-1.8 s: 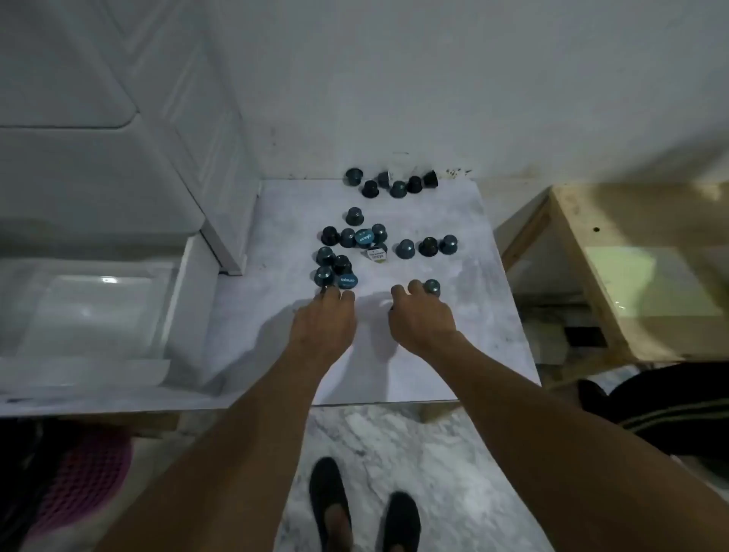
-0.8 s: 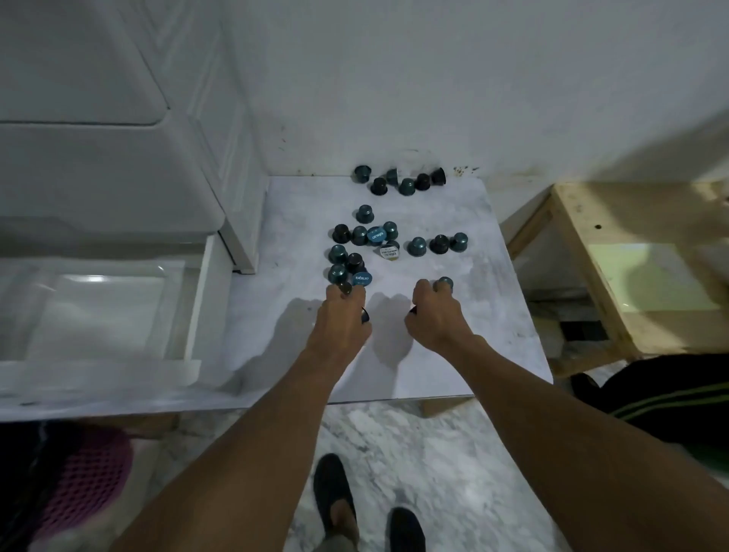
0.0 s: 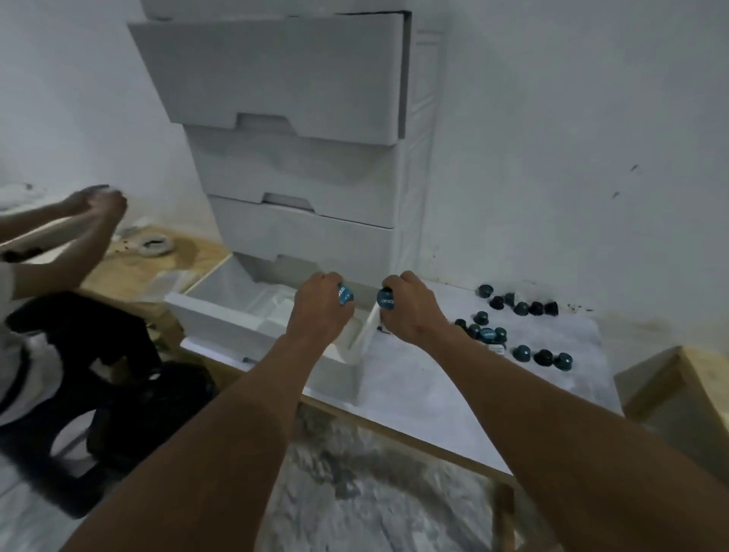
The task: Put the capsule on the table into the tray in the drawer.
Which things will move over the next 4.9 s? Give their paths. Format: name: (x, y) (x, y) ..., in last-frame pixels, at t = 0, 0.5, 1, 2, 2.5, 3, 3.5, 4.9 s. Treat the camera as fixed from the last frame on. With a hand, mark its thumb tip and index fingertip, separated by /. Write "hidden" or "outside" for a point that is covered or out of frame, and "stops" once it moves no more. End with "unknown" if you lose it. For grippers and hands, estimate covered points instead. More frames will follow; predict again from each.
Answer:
dark capsule with blue lid: (344, 295) (251, 277) (264, 288) (254, 318) (235, 320) (240, 322) (236, 318) hidden
dark capsule with blue lid: (386, 298) (302, 285) (292, 300) (273, 331) (257, 330) (258, 332) (255, 327) hidden
left hand: (352, 304)/(343, 295) (263, 286)/(262, 272) (270, 299)/(273, 286) (257, 325)/(264, 321) (246, 324)/(252, 314) (250, 322)/(255, 314) (248, 317)/(258, 312) (506, 360)/(507, 358)
right hand: (386, 309)/(385, 291) (302, 293)/(304, 278) (290, 310)/(296, 299) (283, 334)/(278, 332) (258, 329)/(264, 331) (258, 333)/(267, 333) (257, 329)/(268, 331) (544, 402)/(552, 397)

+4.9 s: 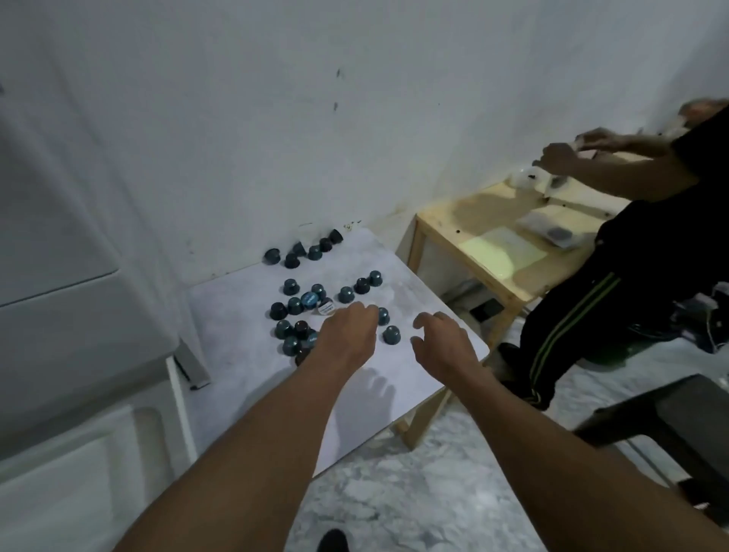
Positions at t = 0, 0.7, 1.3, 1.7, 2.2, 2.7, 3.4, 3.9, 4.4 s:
teal capsule with white lid: (382, 315) (386, 312) (369, 306) (355, 317) (164, 439) outside outside (4, 544) outside
teal capsule with white lid: (392, 335) (397, 305) (396, 298) (386, 301) (210, 390) (43, 462) (40, 497) (57, 508) outside
left hand: (368, 323)/(367, 319) (381, 308)/(383, 301) (376, 309)/(369, 298) (370, 312)/(352, 309) (191, 445)/(167, 446) outside outside outside/(23, 528) outside
right hand: (416, 334)/(416, 324) (397, 302)/(396, 306) (400, 299)/(388, 291) (389, 303)/(388, 293) (211, 409)/(197, 377) (48, 478)/(23, 454) (28, 522)/(27, 491) (45, 520)/(42, 505) outside/(46, 549)

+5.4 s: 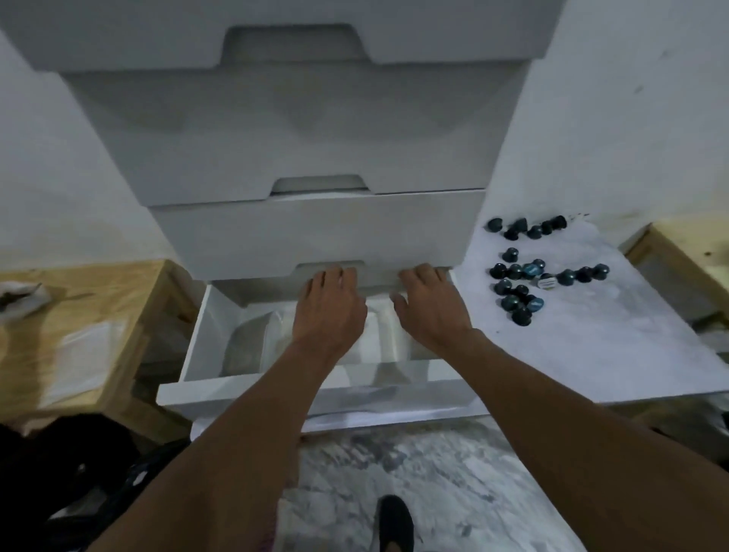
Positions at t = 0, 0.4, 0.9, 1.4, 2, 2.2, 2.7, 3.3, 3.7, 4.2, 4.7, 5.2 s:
black capsule with blue lid: (522, 316) (522, 316) (522, 316) (522, 316) (519, 306) (516, 304) (552, 295) (597, 296) (481, 321) (375, 317) (340, 330) (362, 343)
dark capsule with blue lid: (534, 304) (534, 304) (534, 304) (534, 304) (534, 298) (538, 297) (583, 285) (617, 269) (522, 292) (414, 301) (367, 316) (384, 340)
left hand: (357, 299)/(347, 278) (455, 309)/(444, 292) (592, 307)/(582, 295) (555, 311)/(548, 296) (520, 297)/(514, 291) (517, 300)/(514, 293) (563, 294)/(549, 286) (601, 296)/(577, 291) (485, 324)/(455, 303) (379, 324)/(361, 305) (345, 341)/(339, 325) (365, 355)/(366, 344)
right hand: (396, 294)/(405, 278) (519, 306)/(530, 294) (643, 314)/(639, 295) (592, 305)/(578, 292) (538, 296)/(523, 292) (546, 298)/(528, 292) (588, 293)/(568, 280) (611, 283)/(591, 256) (516, 304)/(495, 279) (413, 315)/(401, 294) (370, 325)/(359, 314) (385, 350)/(381, 338)

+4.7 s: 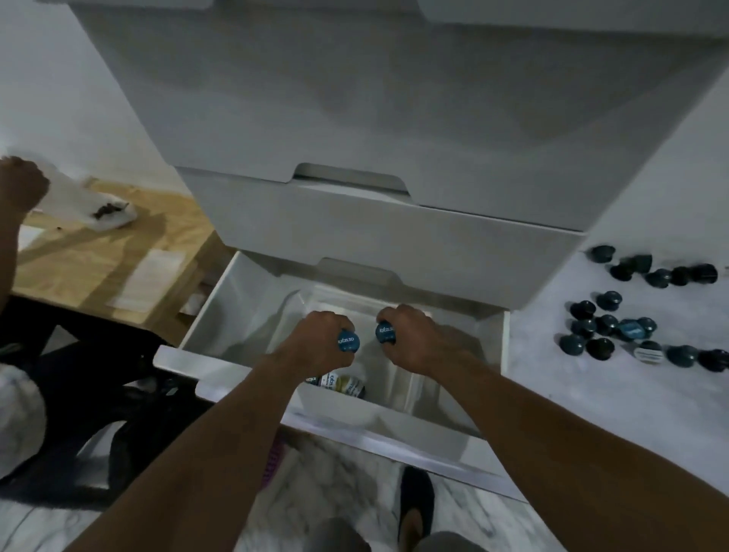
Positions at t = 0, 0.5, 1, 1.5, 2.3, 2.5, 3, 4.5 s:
black capsule with blue lid: (347, 341) (374, 363) (375, 376) (373, 393) stops
dark capsule with blue lid: (385, 332) (399, 367) (397, 379) (395, 400) stops
left hand: (351, 354)/(353, 332) (372, 373)/(380, 359) (370, 375)/(381, 368) (360, 381)/(377, 383) (375, 332)/(370, 310) (395, 346)/(387, 317) (575, 417)/(574, 378) (587, 340)/(583, 333)
right hand: (387, 342)/(380, 324) (396, 375)/(397, 358) (397, 380)/(392, 364) (399, 393)/(390, 385) (409, 339)/(418, 319) (437, 349)/(455, 320) (674, 456)/(710, 427) (620, 347)/(607, 340)

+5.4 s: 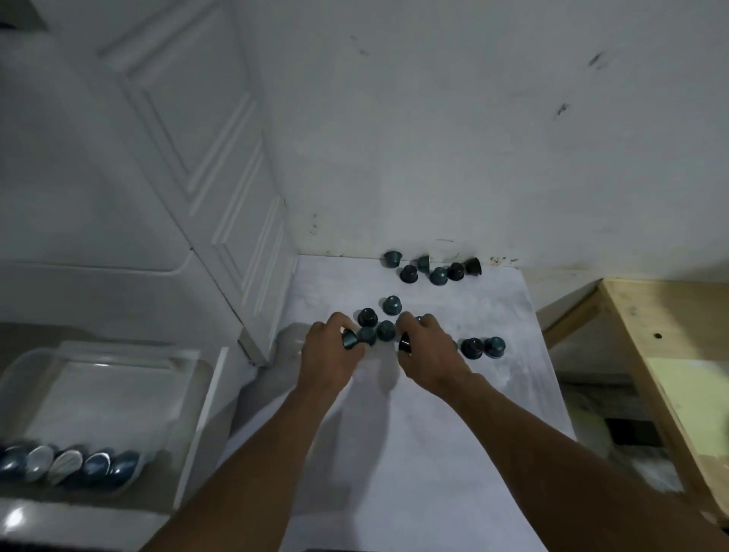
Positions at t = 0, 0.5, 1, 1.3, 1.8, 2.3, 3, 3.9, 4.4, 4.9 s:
teal capsule with white lid: (350, 339) (322, 417) outside outside outside (16, 403) (40, 416) (18, 434) hidden hidden
black capsule with blue lid: (406, 343) (403, 406) (155, 481) outside (8, 387) (64, 388) (58, 415) (35, 426) (27, 433) (25, 432)
left hand: (365, 347)/(354, 334) (352, 436)/(319, 404) outside outside outside outside/(19, 385) (8, 431)/(37, 402) outside/(12, 414) outside/(13, 415) outside/(21, 406)
right hand: (404, 349)/(401, 333) (403, 423)/(402, 394) (163, 503)/(153, 453) outside (17, 400)/(16, 375) (70, 399)/(70, 378) (63, 418)/(69, 396) (48, 428)/(47, 409) (45, 430)/(46, 412) (41, 428)/(50, 401)

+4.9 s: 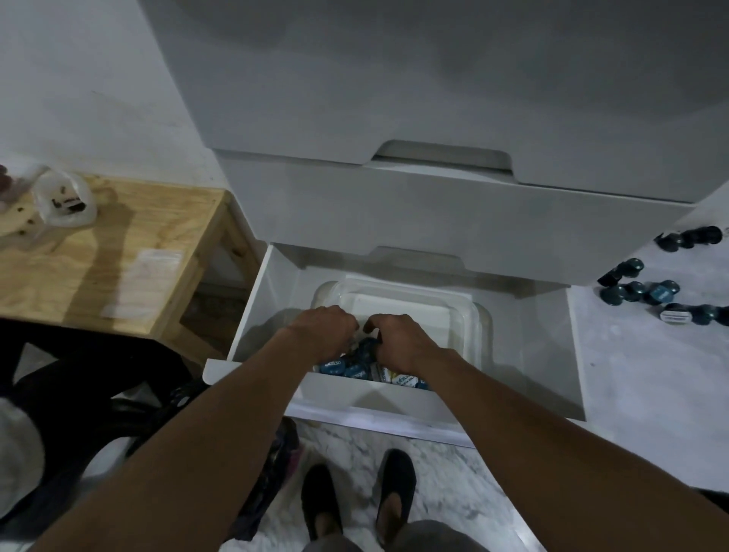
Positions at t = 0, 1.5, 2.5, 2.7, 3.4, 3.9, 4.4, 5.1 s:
teal capsule with blue lid: (613, 295) hidden (626, 281) (637, 291) (691, 377) (423, 357) (384, 319) (389, 333)
dark capsule with white lid: (675, 314) (675, 314) (677, 295) (697, 305) outside (504, 359) (430, 314) (433, 334)
left hand: (351, 340)/(350, 326) (711, 319)/(702, 313) (632, 283)/(632, 274) (655, 295)/(645, 275) outside/(709, 379) (464, 377)/(419, 337) (397, 322)/(388, 293) (390, 350)/(394, 327)
right hand: (375, 347)/(366, 326) outside (689, 301)/(662, 281) (710, 314)/(691, 293) outside/(717, 342) (502, 379)/(485, 341) (432, 330)/(420, 305) (429, 348)/(425, 325)

